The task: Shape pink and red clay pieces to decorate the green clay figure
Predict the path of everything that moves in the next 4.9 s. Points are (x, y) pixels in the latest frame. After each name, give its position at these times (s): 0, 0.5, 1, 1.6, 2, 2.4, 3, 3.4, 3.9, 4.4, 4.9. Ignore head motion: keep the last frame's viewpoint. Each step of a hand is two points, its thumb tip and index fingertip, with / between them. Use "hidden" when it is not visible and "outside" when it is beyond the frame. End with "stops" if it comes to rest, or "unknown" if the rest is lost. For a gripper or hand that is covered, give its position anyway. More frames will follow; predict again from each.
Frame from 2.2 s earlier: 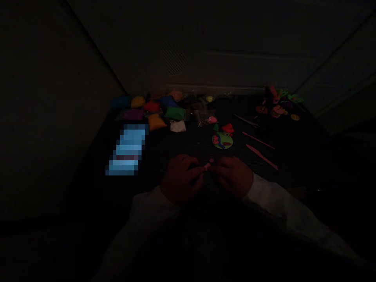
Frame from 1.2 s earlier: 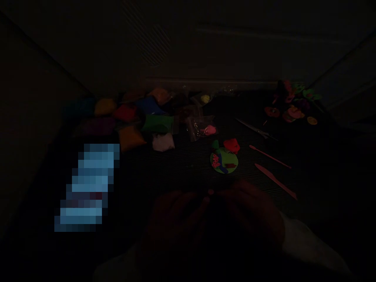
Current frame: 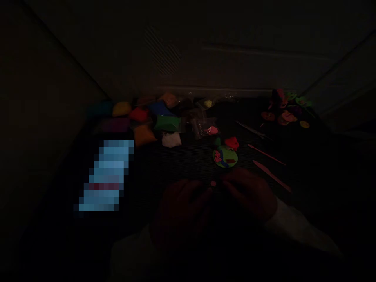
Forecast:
small pink clay piece: (211, 187) (208, 194) stops
right hand: (227, 185)/(220, 181) (216, 188)/(213, 186) (216, 189)/(212, 185) (217, 189)/(212, 185) (216, 190)/(213, 185) (218, 187)/(215, 183) (216, 192)/(213, 188) (216, 192)/(212, 187) (225, 196)/(215, 188) (223, 201)/(211, 189) (223, 201)/(211, 189)

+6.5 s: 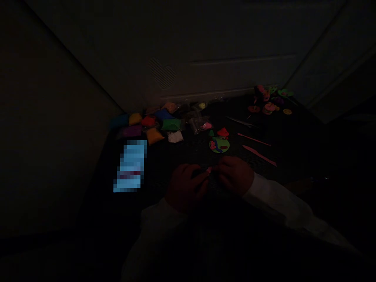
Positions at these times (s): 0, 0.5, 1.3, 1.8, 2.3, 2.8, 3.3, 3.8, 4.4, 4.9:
left hand: (205, 182)/(210, 171) (206, 182)/(210, 170) (207, 183)/(211, 169) (209, 184)/(211, 168) (211, 186)/(211, 168) (212, 186)/(211, 168) (204, 180)/(205, 165) (190, 173)/(192, 167) stops
right hand: (219, 174)/(210, 169) (220, 173)/(211, 168) (220, 173)/(212, 168) (221, 173)/(213, 168) (221, 172)/(212, 167) (221, 171)/(213, 168) (222, 173)/(213, 168) (218, 187)/(206, 179) (219, 183)/(208, 173) (218, 183)/(208, 174)

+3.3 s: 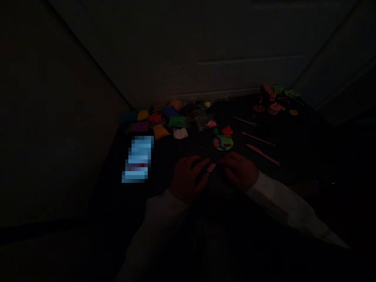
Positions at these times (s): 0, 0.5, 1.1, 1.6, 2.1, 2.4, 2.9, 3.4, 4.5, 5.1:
left hand: (207, 175)/(208, 161) (194, 168)/(196, 162) stops
right hand: (225, 169)/(216, 164) (221, 183)/(209, 175) (221, 179)/(211, 170) (220, 179)/(211, 171) (219, 181)/(208, 174) (219, 181)/(208, 173) (220, 182)/(209, 173) (221, 181)/(210, 173) (221, 180)/(211, 169) (222, 178)/(212, 167)

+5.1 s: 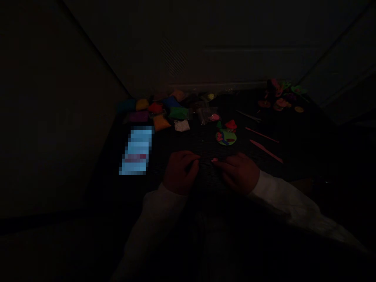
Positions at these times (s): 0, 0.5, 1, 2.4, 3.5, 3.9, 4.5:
small pink clay piece: (214, 160) (214, 160) (215, 160) (216, 158) (217, 162) (211, 158) (224, 167)
left hand: (197, 162)/(200, 157) (197, 163)/(200, 158) (197, 162)/(200, 158) (197, 163)/(200, 158) (218, 168)/(218, 160) (215, 162)/(212, 157) (227, 175)/(222, 168)
right hand: (223, 173)/(214, 161) (223, 174)/(214, 162) (223, 174)/(214, 163) (220, 166)/(218, 159) (220, 165)/(217, 164) (230, 160)/(226, 159) (257, 136)/(257, 137)

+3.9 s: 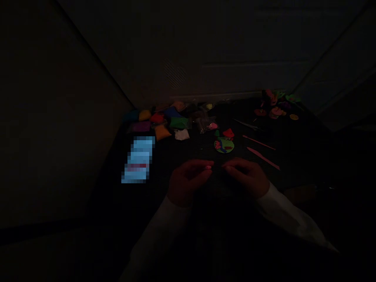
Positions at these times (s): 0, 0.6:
small pink clay piece: (209, 167) (220, 176)
left hand: (212, 171)/(210, 165) (223, 184)/(218, 177)
right hand: (227, 168)/(224, 167) (254, 143)/(254, 144)

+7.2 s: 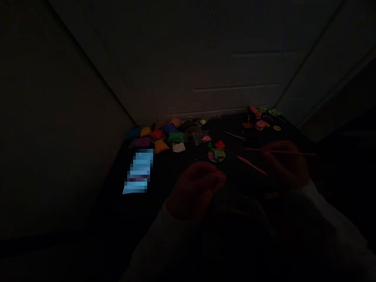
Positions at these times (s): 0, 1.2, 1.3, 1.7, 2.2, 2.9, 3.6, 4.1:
small pink clay piece: (220, 176) (209, 154) (207, 154) (206, 156) (210, 162) (214, 164) stops
thin pink sculpting stick: (280, 152) (244, 154) stops
black-handled scissors: (243, 139) hidden hidden (260, 165) (257, 185) (253, 184) stops
left hand: (220, 178)/(216, 172) (211, 162)/(211, 161) (209, 161)/(209, 159) (204, 163)/(203, 160) (207, 164)/(206, 163) (212, 168)/(208, 162) stops

